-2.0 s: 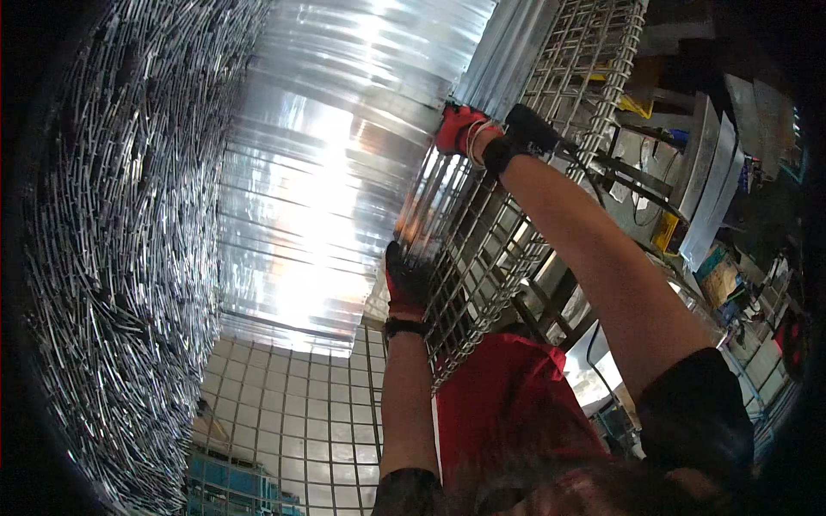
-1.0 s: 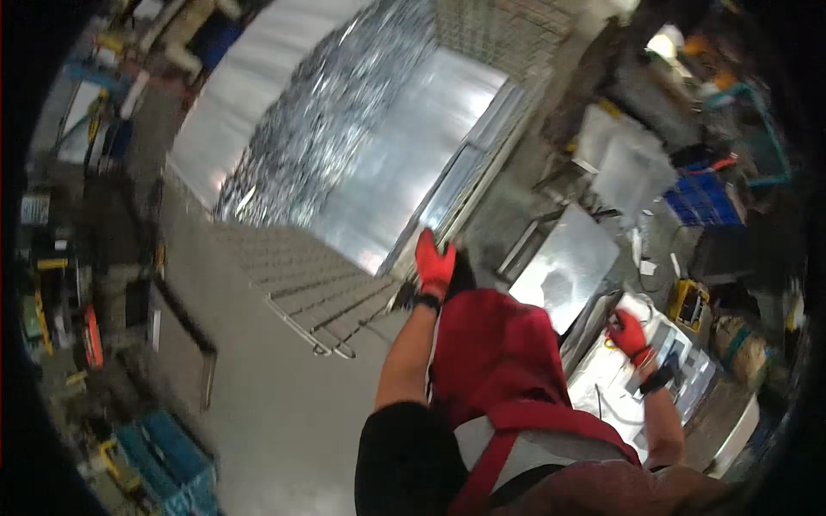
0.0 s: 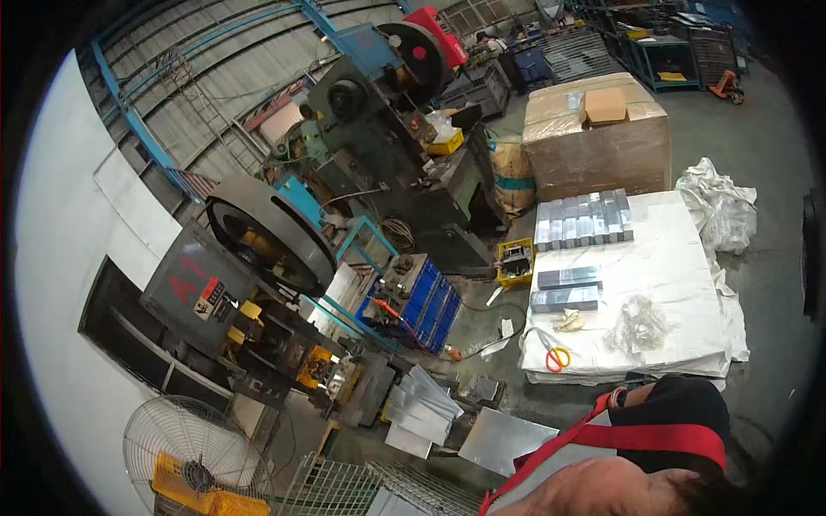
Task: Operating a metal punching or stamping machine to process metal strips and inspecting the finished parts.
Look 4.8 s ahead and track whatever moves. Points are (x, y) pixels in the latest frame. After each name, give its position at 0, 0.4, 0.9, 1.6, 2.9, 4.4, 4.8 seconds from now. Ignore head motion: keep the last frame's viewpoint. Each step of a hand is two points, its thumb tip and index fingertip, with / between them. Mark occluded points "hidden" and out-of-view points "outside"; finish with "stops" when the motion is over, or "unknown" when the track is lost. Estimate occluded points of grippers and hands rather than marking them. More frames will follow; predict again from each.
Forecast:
left hand: (493, 460)/(491, 451) (500, 473)/(499, 464) (537, 487)/(527, 500) (558, 478)/(556, 485) (439, 417)/(426, 423) (425, 426)/(403, 438) (425, 437)/(407, 444)
right hand: (600, 418)/(600, 415) (601, 411)/(605, 411) (604, 406)/(609, 402) (548, 384)/(554, 379) (457, 375)/(456, 376) (429, 379)/(435, 364) (427, 398)/(426, 381)

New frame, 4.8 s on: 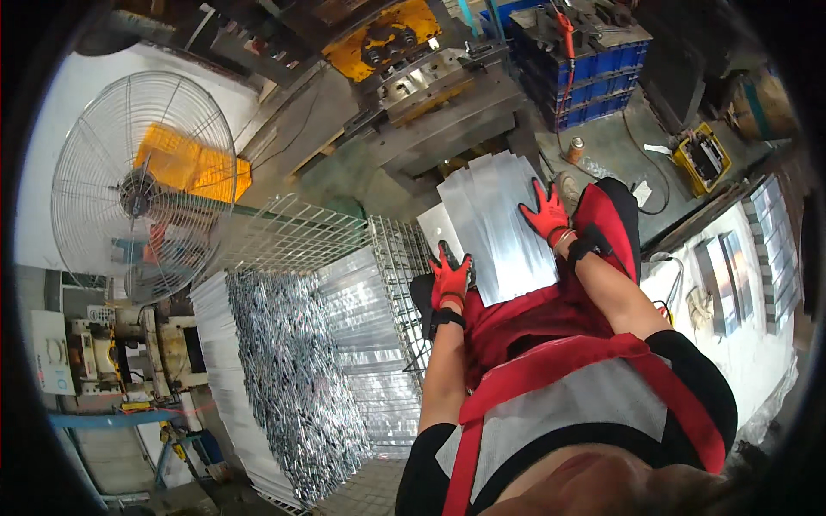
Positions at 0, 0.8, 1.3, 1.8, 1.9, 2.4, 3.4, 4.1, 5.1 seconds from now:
flat silver metal strip: hidden hidden (490, 200) (470, 139) (461, 147) (454, 135) stops
left hand: (472, 257)/(439, 241) (512, 251)/(478, 233) (506, 254)/(488, 237) (479, 216)/(453, 199) (485, 214)/(476, 191) (475, 182)/(501, 182) (466, 172)/(487, 176) (468, 180)/(489, 178) (469, 188)/(483, 177)
right hand: (522, 210)/(539, 181) (541, 201)/(557, 179) (527, 212)/(526, 188) (481, 148)/(473, 146) (468, 142)/(461, 143) (461, 123)/(453, 126) (458, 127)/(454, 130) (454, 125)/(457, 132) (459, 120)/(466, 124)

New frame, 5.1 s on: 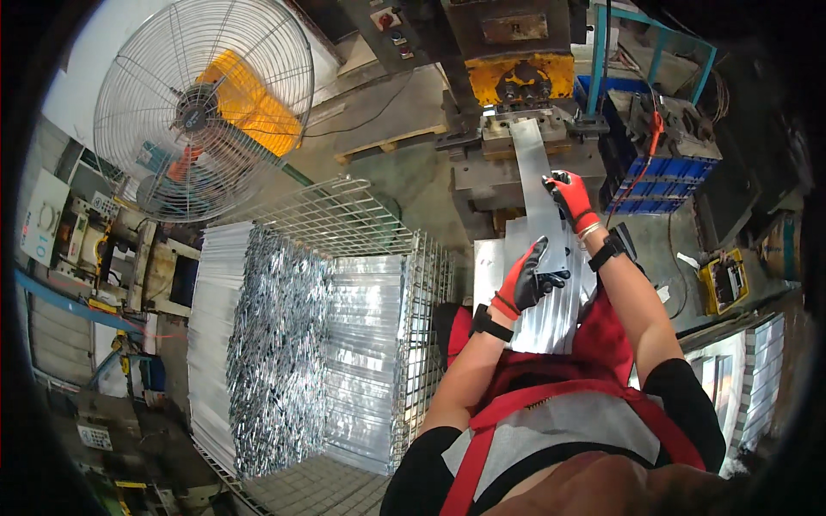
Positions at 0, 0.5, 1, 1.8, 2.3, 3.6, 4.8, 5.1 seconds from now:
flat silver metal strip: (538, 196) (538, 190) (536, 197) (508, 274) (484, 279) (488, 259) stops
flat silver metal strip: hidden hidden hidden hidden hidden (544, 212) (540, 194) (544, 190)
left hand: (536, 247)/(549, 240) (545, 237)/(554, 236) (544, 238)/(553, 240) (509, 308)/(504, 310) (487, 305)/(473, 297) (522, 250)/(555, 256) (542, 235)/(549, 239) (543, 235)/(553, 237)
right hand: (545, 180)/(549, 185) (550, 174)/(550, 180) (547, 176)/(545, 179) (557, 271)/(546, 267) (572, 283)/(561, 283) (551, 196)/(556, 203) (547, 176)/(544, 179) (550, 175)/(547, 176)

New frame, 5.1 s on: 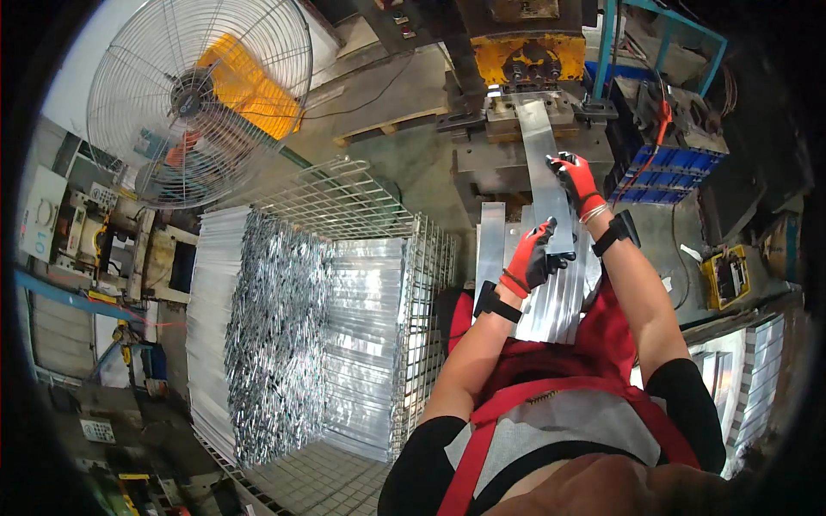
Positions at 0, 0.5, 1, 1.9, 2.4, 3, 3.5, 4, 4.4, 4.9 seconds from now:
flat silver metal strip: (545, 175) (547, 239) (541, 178) (539, 183) (540, 194) (564, 242) (572, 248) (587, 326) (569, 284) (584, 268)
left hand: (543, 222)/(555, 224) (498, 263)/(487, 235) (535, 232)/(553, 229) (543, 222)/(549, 226) (541, 258)/(547, 252) (551, 335)/(517, 290) (559, 340)/(529, 293) (513, 317)/(522, 284) (517, 276)/(473, 237) (538, 298)/(506, 262)
right hand: (551, 160)/(547, 161) (564, 254)/(554, 228) (543, 158)/(542, 162) (544, 159)/(538, 161) (546, 183)/(540, 176) (565, 282)/(563, 254) (568, 294)/(572, 261) (579, 311)/(549, 298) (575, 272)/(555, 263) (594, 271)/(579, 252)

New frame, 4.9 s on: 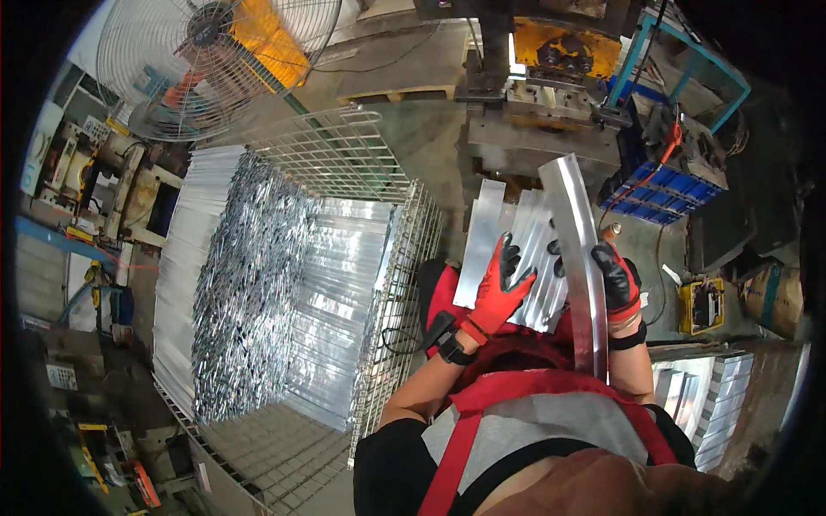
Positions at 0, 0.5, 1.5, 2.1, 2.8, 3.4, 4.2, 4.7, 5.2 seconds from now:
flat silver metal strip: (582, 258) (531, 235) (493, 229) stops
flat silver metal strip: hidden hidden hidden (520, 242) (527, 247) (545, 242) (563, 189) stops
left hand: (533, 278)/(507, 237) (531, 301)/(499, 262) (526, 292)/(509, 273) (516, 284)/(507, 273) (527, 295)/(511, 266) (532, 286)/(522, 272) (515, 247)/(514, 232) (520, 296)/(520, 286) (522, 298)/(521, 290)
right hand: (595, 260)/(581, 240) (577, 232)/(565, 216) (580, 266)/(562, 259) (564, 269)/(553, 262) (564, 266)/(555, 260) (565, 269)/(558, 260) (575, 213)/(566, 204) (572, 195)/(563, 186) (570, 197)/(561, 193)

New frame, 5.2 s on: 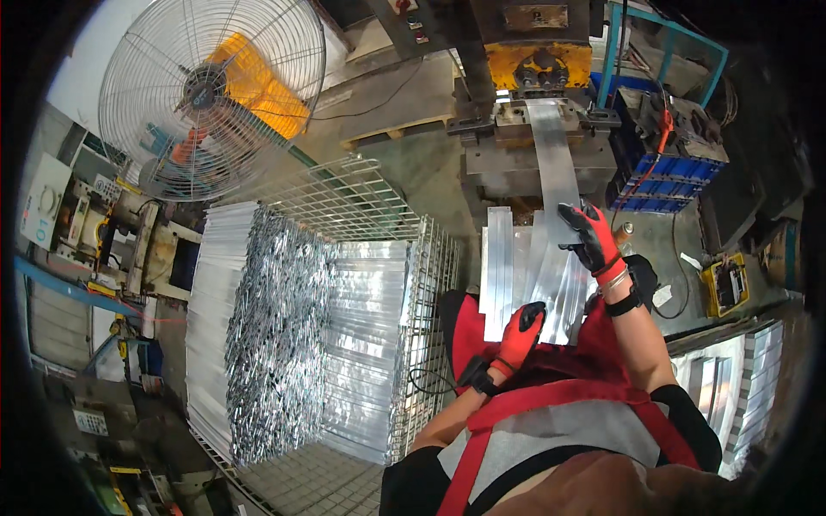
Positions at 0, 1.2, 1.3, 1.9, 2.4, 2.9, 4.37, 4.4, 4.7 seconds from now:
flat silver metal strip: (560, 204) (553, 197) (556, 189) (548, 181) stops
left hand: (540, 316)/(538, 308) (550, 261)/(553, 235) (549, 256)/(553, 229) (551, 224)/(559, 223) (553, 222)/(560, 233) (551, 226)/(561, 225) (550, 219)/(561, 228) stops
right hand: (570, 211)/(561, 209) (563, 176)/(558, 168) (559, 177)/(558, 178) (559, 167)/(554, 166) (556, 167)/(551, 166) (555, 164)/(554, 166) (556, 162)/(546, 162) stops

